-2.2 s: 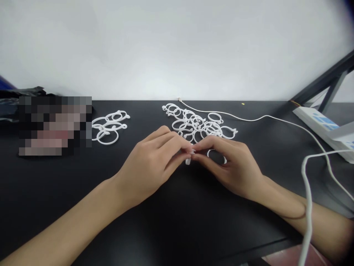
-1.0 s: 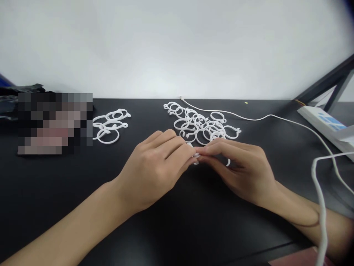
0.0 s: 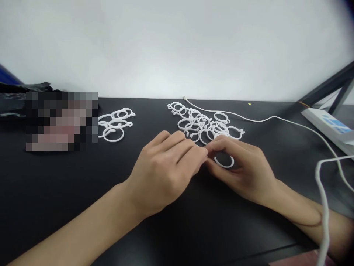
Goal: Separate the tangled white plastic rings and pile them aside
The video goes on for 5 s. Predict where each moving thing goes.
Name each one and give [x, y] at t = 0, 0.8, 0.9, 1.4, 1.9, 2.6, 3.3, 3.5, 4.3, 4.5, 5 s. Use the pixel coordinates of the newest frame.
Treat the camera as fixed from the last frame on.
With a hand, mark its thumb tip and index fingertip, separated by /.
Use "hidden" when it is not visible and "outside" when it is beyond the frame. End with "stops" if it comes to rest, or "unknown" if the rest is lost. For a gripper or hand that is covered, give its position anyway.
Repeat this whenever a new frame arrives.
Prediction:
white plastic ring: [196, 153] [194, 154] [194, 155] [197, 154] [197, 155] [191, 161] [190, 161] [190, 160] [127, 116] hidden hidden
left hand: [200, 155]/[198, 159] [202, 161]/[197, 142] [202, 160]/[196, 142] [204, 159]/[195, 143] [199, 157]/[196, 141] [196, 164]/[196, 146] [197, 166]/[196, 147] [197, 165]/[195, 148] [133, 119]/[123, 110] [130, 119]/[122, 109] [194, 152]/[193, 123]
right hand: [206, 158]/[206, 157] [209, 155]/[201, 150] [210, 154]/[201, 152] [212, 150]/[204, 150] [206, 155]/[196, 150] [205, 163]/[199, 160] [204, 162]/[200, 159] [204, 162]/[199, 159] [203, 138]/[197, 130] [203, 137]/[202, 137] [204, 147]/[204, 147]

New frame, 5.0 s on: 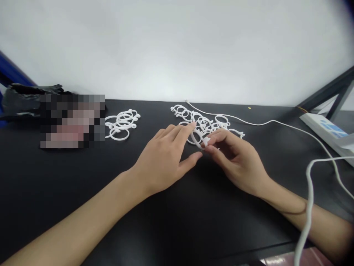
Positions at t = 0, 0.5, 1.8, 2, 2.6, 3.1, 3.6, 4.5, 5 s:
white plastic ring: [199, 140] [198, 149] [160, 125] [149, 124] [139, 128] stops
white plastic ring: hidden hidden [194, 138] [194, 141] [192, 153] [191, 150] [192, 155] [193, 155] [139, 118]
left hand: [197, 152]/[196, 125] [200, 156]/[198, 136] [163, 130]/[164, 116] [150, 125]/[154, 111] [193, 162]/[185, 155] [186, 141]/[186, 142] [187, 146]/[188, 145] [201, 163]/[197, 148] [142, 123]/[138, 116]
right hand: [207, 147]/[207, 147] [209, 151]/[209, 137] [201, 153]/[195, 145] [201, 157]/[192, 150] [209, 147]/[200, 141] [205, 152]/[198, 144] [205, 153]/[200, 147] [208, 153]/[204, 151] [211, 150]/[212, 136]

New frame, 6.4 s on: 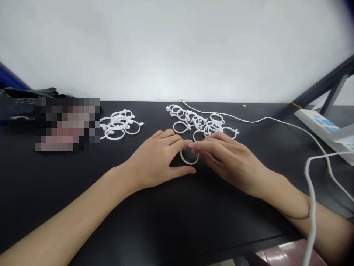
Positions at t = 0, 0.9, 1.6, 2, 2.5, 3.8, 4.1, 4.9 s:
white plastic ring: [190, 154] [187, 152] [187, 153] [187, 149] [141, 120] [132, 123] stops
white plastic ring: [217, 152] [217, 152] [217, 152] [217, 152] [217, 152] [196, 152] [191, 146] [189, 149]
left hand: [194, 168]/[189, 150] [191, 160]/[192, 140] [192, 161]/[193, 142] [190, 158]/[191, 141] [149, 125]/[146, 113] [195, 159]/[190, 159] [193, 155]/[187, 155] [194, 159]/[186, 159]
right hand: [205, 155]/[189, 149] [203, 152]/[196, 147] [204, 153]/[198, 153] [203, 149]/[195, 139] [222, 129]/[215, 128] [208, 140]/[203, 138] [201, 146]/[198, 139] [200, 149]/[197, 146]

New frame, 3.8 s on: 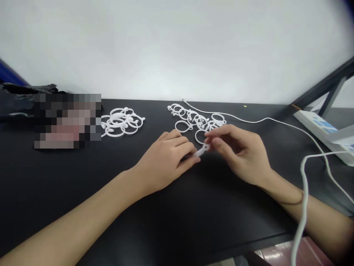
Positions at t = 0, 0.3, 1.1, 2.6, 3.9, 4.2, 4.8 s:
white plastic ring: [200, 151] [195, 145] [192, 148] hidden hidden hidden hidden
white plastic ring: [202, 136] [202, 136] [202, 136] [195, 138] [192, 155] [193, 155] [199, 145]
left hand: [198, 158]/[193, 159] [196, 154]/[190, 154] [197, 158]/[189, 158] [166, 122]/[160, 121] [187, 147]/[187, 149] [188, 148]/[189, 149] [201, 157]/[197, 150]
right hand: [211, 140]/[206, 137] [204, 145]/[201, 138] [203, 148]/[200, 145] [206, 147]/[200, 147] [203, 153]/[196, 151] [204, 155]/[198, 154] [207, 141]/[204, 138]

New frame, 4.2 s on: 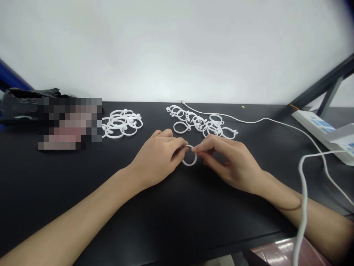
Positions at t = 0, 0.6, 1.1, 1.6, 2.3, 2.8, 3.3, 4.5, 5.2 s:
white plastic ring: [189, 155] [195, 145] [161, 120] [156, 121] [149, 123] [149, 123] [149, 123] [149, 123] hidden
white plastic ring: [180, 127] [180, 127] [180, 127] [183, 133] [184, 141] [186, 143] [189, 143] [146, 124] hidden
white plastic ring: hidden hidden hidden hidden hidden hidden hidden [215, 132] [205, 134]
left hand: [186, 148]/[186, 149] [197, 157]/[194, 150] [165, 127]/[162, 128] [172, 139]/[173, 131] [180, 134]/[179, 139] [191, 150]/[186, 143] [190, 151]/[186, 155] [147, 123]/[147, 125] [183, 143]/[183, 137]
right hand: [201, 155]/[195, 154] [204, 141]/[200, 138] [196, 139]/[191, 126] [193, 142]/[188, 138] [197, 146]/[191, 138] [196, 141]/[194, 139] [197, 142]/[192, 133] [205, 137]/[212, 127] [202, 142]/[203, 116]

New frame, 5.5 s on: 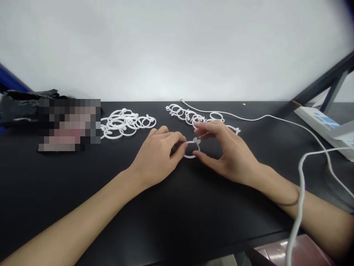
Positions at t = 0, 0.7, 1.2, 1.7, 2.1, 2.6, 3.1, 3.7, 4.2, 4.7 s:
white plastic ring: [191, 149] [187, 152] [186, 150] [177, 143] [149, 126] hidden hidden hidden hidden hidden
white plastic ring: [231, 130] [231, 130] [231, 130] [231, 131] [231, 131] [243, 120] [189, 146] [187, 146] [189, 151] [188, 150]
left hand: [185, 144]/[185, 146] [186, 143]/[186, 145] [194, 157]/[191, 143] [182, 146]/[179, 134] [150, 129]/[150, 114] [168, 136]/[169, 121] [192, 156]/[193, 133] [187, 153]/[192, 136] [186, 150]/[193, 142] [185, 149]/[193, 143]
right hand: [198, 151]/[192, 126] [199, 150]/[192, 147] [200, 148]/[195, 149] [212, 131]/[206, 121] [231, 136]/[231, 126] [236, 122]/[239, 120] [204, 148]/[201, 145] [202, 150]/[199, 146] [199, 155]/[199, 153] [200, 157]/[200, 156]

